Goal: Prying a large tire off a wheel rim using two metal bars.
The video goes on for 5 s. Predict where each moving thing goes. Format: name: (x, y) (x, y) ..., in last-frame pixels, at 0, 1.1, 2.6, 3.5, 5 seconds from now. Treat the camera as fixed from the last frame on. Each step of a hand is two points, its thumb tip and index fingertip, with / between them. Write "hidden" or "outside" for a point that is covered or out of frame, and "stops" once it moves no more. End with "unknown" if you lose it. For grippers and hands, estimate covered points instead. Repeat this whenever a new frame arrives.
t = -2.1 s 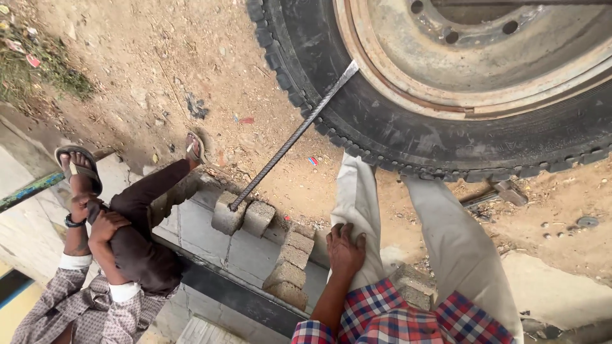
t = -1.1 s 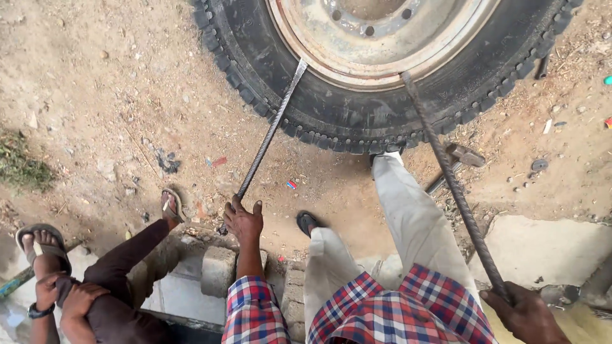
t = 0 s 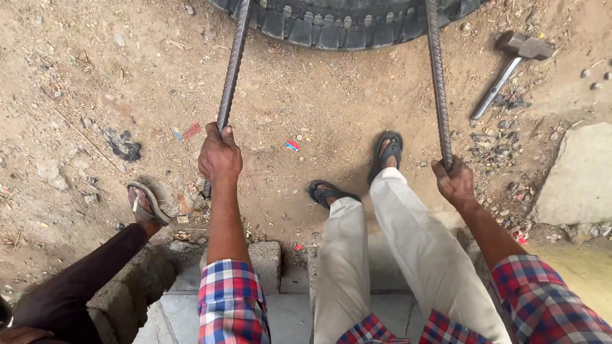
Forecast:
long ribbed steel pry bar: (233, 72) (305, 101) (351, 57) (341, 105) (328, 118)
long ribbed steel pry bar: (438, 76) (423, 82) (416, 43) (456, 91) (481, 117)
left hand: (228, 127)/(218, 128) (298, 167)/(280, 160) (356, 140)/(349, 144) (355, 137)/(343, 142) (348, 137)/(339, 141)
right hand: (433, 164)/(441, 168) (426, 152)/(429, 156) (415, 147)/(418, 144) (455, 138)/(472, 109) (476, 148)/(496, 117)

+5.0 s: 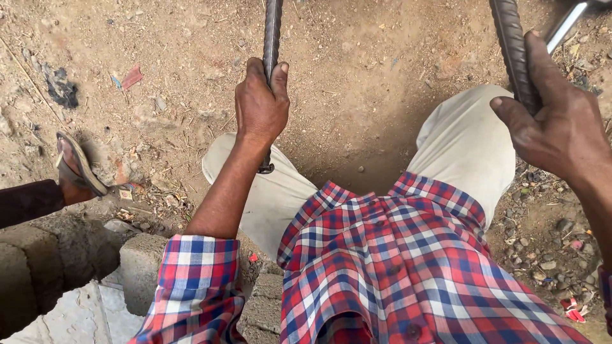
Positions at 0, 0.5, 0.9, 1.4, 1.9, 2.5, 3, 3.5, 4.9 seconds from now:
long ribbed steel pry bar: (272, 53) (272, 42) (281, 25) (273, 33) (268, 26) (271, 26) (276, 22) (276, 15) outside
long ribbed steel pry bar: (512, 43) (497, 32) outside (516, 9) (439, 4) (459, 15) outside outside outside
right hand: (498, 107)/(541, 42) (489, 98)/(521, 39) (454, 100)/(492, 47) (513, 100)/(548, 37) (432, 95)/(466, 47) (468, 121)/(484, 89) (446, 86)/(467, 51) (445, 60)/(470, 18) (429, 67)/(449, 28)

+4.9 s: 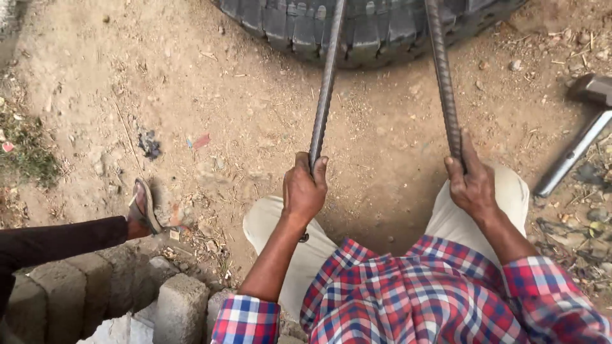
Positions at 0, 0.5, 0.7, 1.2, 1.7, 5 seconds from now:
long ribbed steel pry bar: (323, 103) (322, 115) (327, 113) (326, 119) (312, 107) (324, 111)
long ribbed steel pry bar: (444, 76) (477, 106) (469, 96) (460, 102) (451, 97) (532, 112)
right hand: (450, 159)/(467, 129) (482, 194)/(503, 161) (468, 178)/(489, 149) (461, 177)/(478, 151) (454, 171)/(474, 142) unknown

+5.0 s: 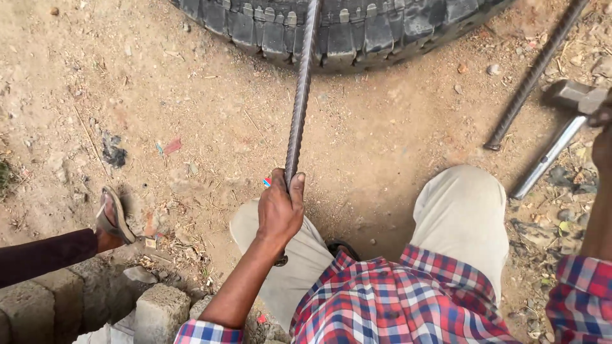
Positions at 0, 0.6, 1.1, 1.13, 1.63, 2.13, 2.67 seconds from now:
long ribbed steel pry bar: (298, 115) (302, 119) (301, 120) (301, 120) (281, 116) (286, 53) (286, 53)
short smooth metal lever: hidden (502, 36) (489, 27) (489, 26) (476, 17) (463, 7) hidden
left hand: (299, 174)/(290, 179) (298, 177)/(288, 183) (298, 177)/(288, 183) (298, 177)/(288, 183) (296, 180)/(262, 142) (405, 51)/(413, 5) (466, 53)/outside

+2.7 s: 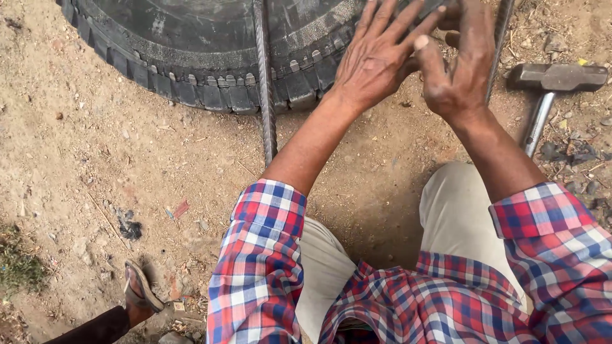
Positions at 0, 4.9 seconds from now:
left hand: (421, 63)/(437, 12) (414, 54)/(405, 44)

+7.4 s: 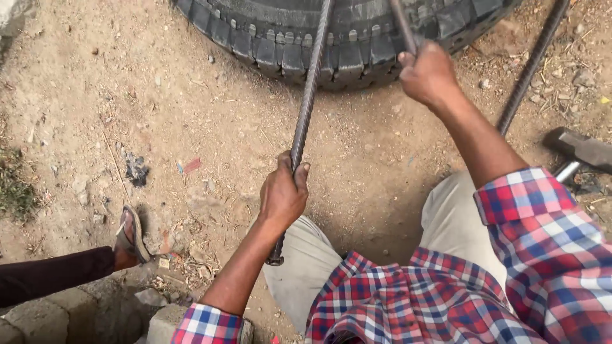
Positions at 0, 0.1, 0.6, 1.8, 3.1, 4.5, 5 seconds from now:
long ribbed steel pry bar: (304, 118) (308, 116) (317, 157) (391, 151) (450, 125) (517, 123) (509, 107)
short smooth metal lever: (405, 31) (404, 37) (407, 35) (398, 40) hidden (391, 28) (388, 38)
left hand: (307, 171)/(296, 161) (308, 172)/(298, 164) (304, 191)/(291, 182) (364, 147)/(340, 124) (423, 135)/(402, 124) (403, 50)/(394, 56) (395, 51)/(393, 57)
right hand: (409, 66)/(420, 61) (409, 68)/(420, 65) (402, 57)/(410, 64) (397, 60)/(405, 63) (422, 50)/(413, 36) (500, 145)/(512, 96) (498, 144)/(509, 98)

